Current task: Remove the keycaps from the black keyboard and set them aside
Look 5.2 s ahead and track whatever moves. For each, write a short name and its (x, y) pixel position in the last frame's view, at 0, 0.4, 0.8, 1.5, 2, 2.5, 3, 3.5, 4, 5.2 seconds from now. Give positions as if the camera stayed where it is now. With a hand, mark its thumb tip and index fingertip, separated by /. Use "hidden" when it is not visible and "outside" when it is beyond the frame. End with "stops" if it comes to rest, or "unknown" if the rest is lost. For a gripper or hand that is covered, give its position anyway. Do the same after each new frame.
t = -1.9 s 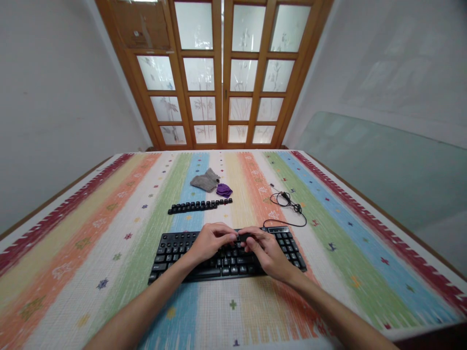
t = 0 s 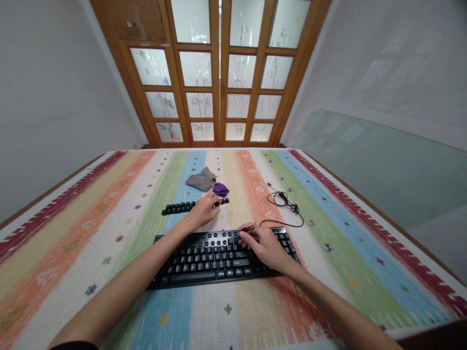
wire keycap puller with black handle: (246, 232) (236, 233) (233, 228) (240, 219) (240, 217) (243, 212) (246, 213) (253, 225) (252, 231) (246, 234)
small black keycap: hidden hidden hidden (239, 232) (231, 225) (232, 218) (229, 216) (222, 207) (222, 203) hidden
left hand: (216, 207)/(222, 207) (218, 206)/(223, 206) (218, 207)/(223, 207) (216, 208)/(221, 206) (216, 208)/(221, 206) (233, 223)/(231, 215) (230, 221)/(230, 216) (220, 209)/(226, 209) (220, 206)/(225, 209) (226, 214)/(224, 217)
right hand: (239, 233)/(239, 240) (231, 234)/(232, 240) (227, 228)/(230, 237) (234, 216)/(237, 226) (237, 212)/(236, 219) (244, 208)/(239, 211) (245, 207)/(241, 215) (247, 222)/(248, 232) (250, 226)/(251, 235) (243, 243)/(246, 242)

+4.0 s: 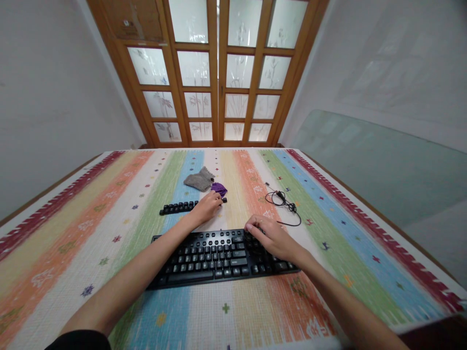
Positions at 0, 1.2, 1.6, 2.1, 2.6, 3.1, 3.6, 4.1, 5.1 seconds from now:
wire keycap puller with black handle: (250, 230) (244, 233) (242, 232) (240, 232) (241, 225) (235, 203) (234, 201) (274, 212) (231, 202)
wide black keycap: (237, 239) (237, 239) (237, 240) (237, 238) (232, 227) (228, 207) (224, 207) stops
left hand: (218, 206)/(223, 209) (224, 214)/(222, 217) (233, 245)/(233, 242) (235, 241)/(230, 242) (231, 230)/(229, 229) (182, 212)/(183, 213) (151, 211)/(153, 214) (164, 220)/(165, 226) (166, 221)/(168, 230)
right hand: (247, 225)/(248, 234) (241, 242)/(244, 241) (240, 246)/(244, 239) (241, 244)/(243, 238) (237, 230)/(235, 227) (232, 209)/(233, 208) (231, 205)/(231, 204) (267, 215)/(267, 217) (227, 209)/(228, 206)

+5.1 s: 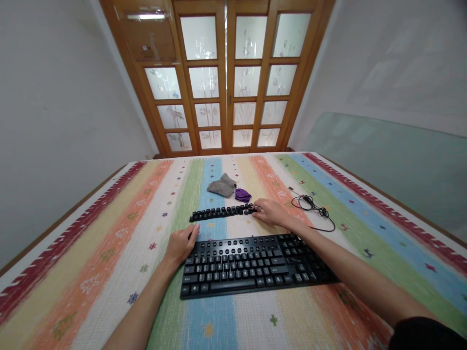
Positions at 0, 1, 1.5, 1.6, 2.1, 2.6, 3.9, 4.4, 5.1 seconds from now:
wire keycap puller with black handle: (257, 207) (210, 240) (211, 244) (207, 247) (198, 240) (204, 243) (205, 250) (212, 234) (209, 253)
left hand: (198, 227)/(198, 236) (205, 227)/(204, 237) (207, 230)/(201, 244) (207, 230)/(201, 244) (202, 242)/(203, 248) (206, 239)/(207, 244) (208, 230)/(203, 244) (204, 229)/(202, 240) (198, 266)/(199, 266)
right hand: (254, 214)/(254, 211) (200, 249)/(201, 252) (200, 253)/(198, 259) (196, 258)/(194, 263) (189, 253)/(200, 255) (195, 254)/(196, 259) (194, 258)/(202, 265) (204, 235)/(210, 241) (211, 259)/(212, 260)

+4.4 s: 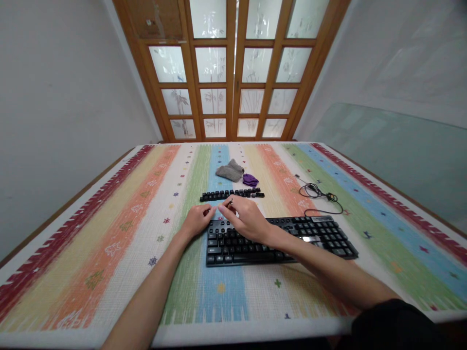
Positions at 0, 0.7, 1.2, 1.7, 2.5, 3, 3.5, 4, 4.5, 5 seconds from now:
wire keycap puller with black handle: (227, 207) (221, 227) (212, 234) (210, 232) (210, 234) (210, 236) (209, 235) (212, 232) (225, 209) (224, 217)
left hand: (214, 208)/(212, 218) (211, 237)/(211, 238) (211, 236)/(208, 239) (211, 236)/(207, 240) (209, 234)/(208, 239) (208, 236)/(207, 240) (208, 236)/(208, 240) (210, 236)/(206, 240) (209, 235)/(209, 233) (217, 239)/(216, 228)
right hand: (220, 207)/(224, 214) (222, 231)/(223, 233) (215, 238)/(216, 238) (214, 238)/(215, 237) (211, 243)/(214, 235) (210, 243)/(212, 233) (210, 242)/(212, 232) (212, 241)/(211, 231) (217, 207)/(223, 214) (220, 220)/(222, 220)

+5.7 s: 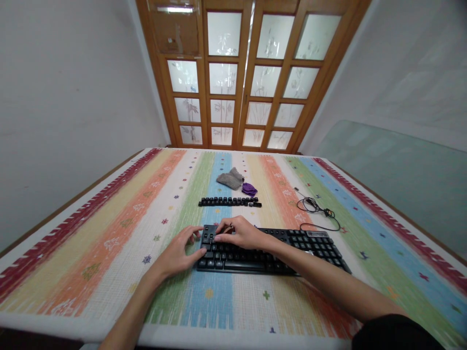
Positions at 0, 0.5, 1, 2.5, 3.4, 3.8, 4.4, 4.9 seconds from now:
wire keycap puller with black handle: (222, 231) (212, 229) (207, 231) (212, 216) (218, 215) (221, 212) (224, 222) (223, 226)
medium-width black keycap: (206, 247) (206, 247) (206, 247) (208, 235) (208, 228) (203, 220) (199, 211) (200, 207)
left hand: (203, 248)/(205, 230) (203, 253)/(203, 232) (203, 253)/(205, 234) (203, 239)/(203, 231) (205, 233)/(206, 223) (203, 225)/(199, 219) (198, 213)/(198, 210) (199, 210)/(199, 207)
right hand: (214, 241)/(217, 237) (204, 234)/(205, 236) (199, 237)/(201, 237) (204, 211)/(206, 221) (212, 213)/(215, 222) (221, 204)/(216, 213) (220, 224)/(218, 228) (218, 228)/(217, 232)

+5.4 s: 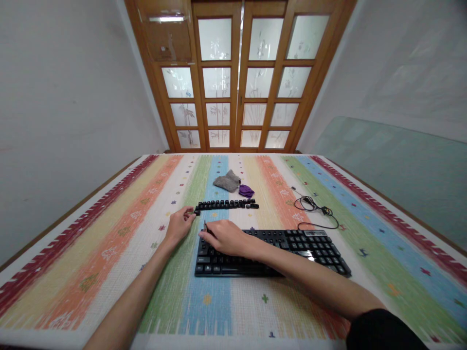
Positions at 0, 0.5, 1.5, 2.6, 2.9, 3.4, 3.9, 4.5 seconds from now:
wire keycap puller with black handle: (208, 230) (217, 220) (220, 219) (225, 231) (220, 235) (215, 225) (225, 221) (228, 222)
small black keycap: (211, 252) (215, 239) (213, 231) (204, 220) (207, 223) (204, 223) (204, 220) (203, 213)
left hand: (195, 215)/(195, 210) (199, 223)/(200, 223) (213, 234)/(212, 230) (204, 223)/(204, 222) (206, 225)/(205, 223) (203, 227)/(204, 225) (203, 223)/(203, 221) (204, 214)/(203, 215)
right hand: (199, 236)/(206, 239) (208, 215)/(212, 226) (215, 217)/(218, 228) (220, 234)/(219, 238) (215, 238)/(215, 241) (207, 225)/(210, 231) (217, 215)/(220, 228) (222, 217)/(225, 227)

